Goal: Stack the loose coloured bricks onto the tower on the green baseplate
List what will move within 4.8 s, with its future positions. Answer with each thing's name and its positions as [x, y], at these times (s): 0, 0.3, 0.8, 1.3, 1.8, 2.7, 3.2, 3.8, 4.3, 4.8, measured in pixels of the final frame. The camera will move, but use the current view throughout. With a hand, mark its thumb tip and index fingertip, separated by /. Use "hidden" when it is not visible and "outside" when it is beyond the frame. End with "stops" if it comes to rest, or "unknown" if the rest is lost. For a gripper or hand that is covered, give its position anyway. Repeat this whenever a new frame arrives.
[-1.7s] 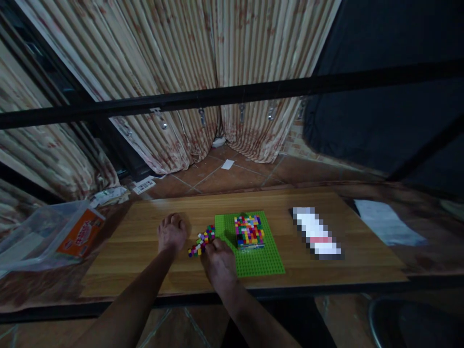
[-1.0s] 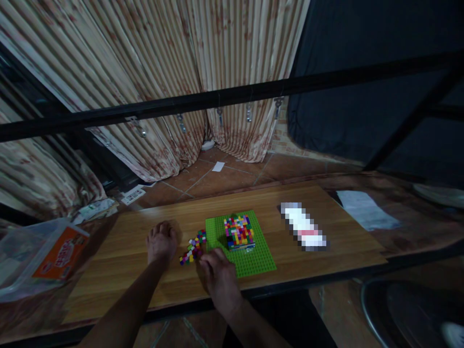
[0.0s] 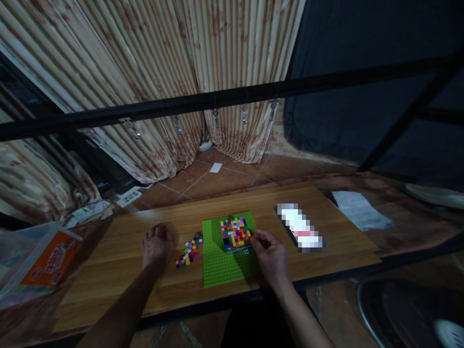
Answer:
small pink brick: hidden hidden hidden hidden hidden hidden hidden [194, 254] [215, 265] [238, 260]
right hand: [251, 237]/[251, 232] [246, 235]/[250, 232] [247, 237]/[249, 233] [247, 236]/[250, 234] [253, 231]/[253, 238] [256, 235]/[255, 242] [202, 268]/[195, 270] [197, 258]/[194, 259] [216, 267]/[210, 272] [237, 260]/[232, 260]

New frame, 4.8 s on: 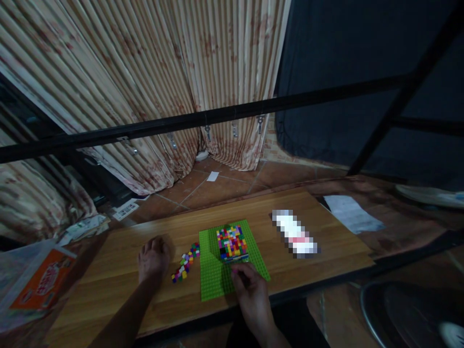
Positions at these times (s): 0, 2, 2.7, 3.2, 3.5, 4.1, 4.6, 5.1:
small pink brick: [235, 270] [275, 259] [244, 249] stops
right hand: [234, 270]/[229, 270] [272, 281]/[274, 273] [245, 253]/[244, 252] [242, 253]/[241, 251] [244, 253]/[242, 251] [244, 250]/[243, 250] [244, 255]/[240, 252] [246, 254]/[241, 252]

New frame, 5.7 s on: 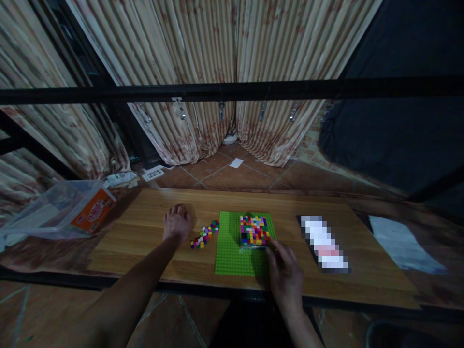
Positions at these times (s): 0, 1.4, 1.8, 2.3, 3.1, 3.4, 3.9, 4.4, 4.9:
small yellow brick: hidden hidden hidden hidden hidden [199, 243] [203, 244] [256, 254] [269, 239]
right hand: [271, 251]/[269, 240] [207, 250]/[199, 249] [203, 246]/[197, 244] [202, 246]/[199, 241] [204, 248]/[199, 244] [202, 250]/[197, 242] [204, 246]/[196, 241] [256, 258]/[254, 251] [272, 244]/[266, 239]

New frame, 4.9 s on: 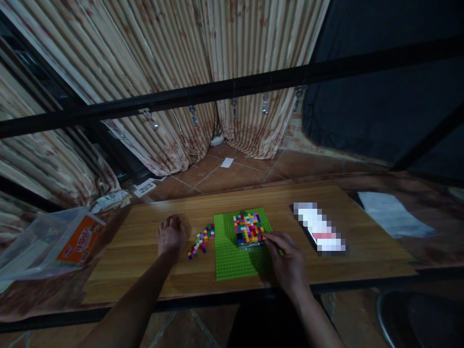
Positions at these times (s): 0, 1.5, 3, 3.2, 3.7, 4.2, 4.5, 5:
green baseplate with brick tower: [246, 242] [246, 242] [246, 242] [253, 244] [264, 255] [255, 250] stops
right hand: [267, 240]/[261, 236] [264, 232]/[263, 230] [232, 236]/[253, 212] [244, 236]/[259, 212] [269, 248]/[254, 220] [255, 247]/[231, 227] [216, 243]/[211, 238] [209, 241]/[206, 236]

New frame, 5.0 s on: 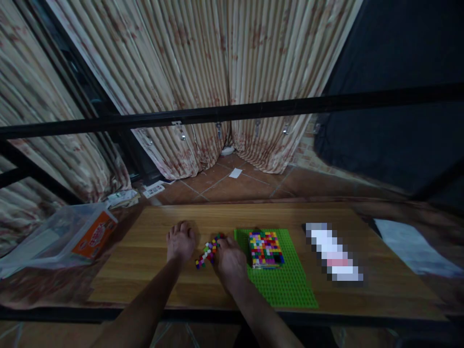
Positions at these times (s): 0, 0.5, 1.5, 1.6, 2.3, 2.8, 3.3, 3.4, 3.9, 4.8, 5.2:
small purple brick: [218, 246] [257, 236] [251, 232] [251, 232] [251, 233] [251, 231] [251, 232] [251, 232] hidden hidden hidden
right hand: [219, 251]/[215, 246] [267, 241]/[257, 240] [251, 232]/[246, 232] [251, 232]/[246, 232] [252, 233]/[247, 233] [251, 228]/[250, 238] [250, 229]/[252, 241] [250, 229]/[253, 241] [245, 230]/[239, 230] [224, 243]/[222, 242] [222, 242]/[218, 243]

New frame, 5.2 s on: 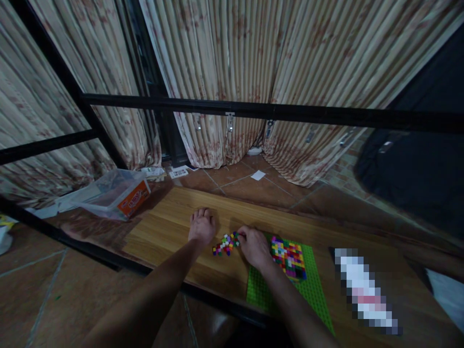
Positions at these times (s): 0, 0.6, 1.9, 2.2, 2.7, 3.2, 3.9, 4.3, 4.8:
right hand: [241, 236]/[236, 237] [249, 244]/[241, 242] [245, 239]/[240, 235] [244, 238]/[238, 237] [245, 240]/[241, 238] [240, 239]/[235, 236] [240, 250]/[235, 249] [241, 254]/[238, 252] [239, 253]/[235, 255]

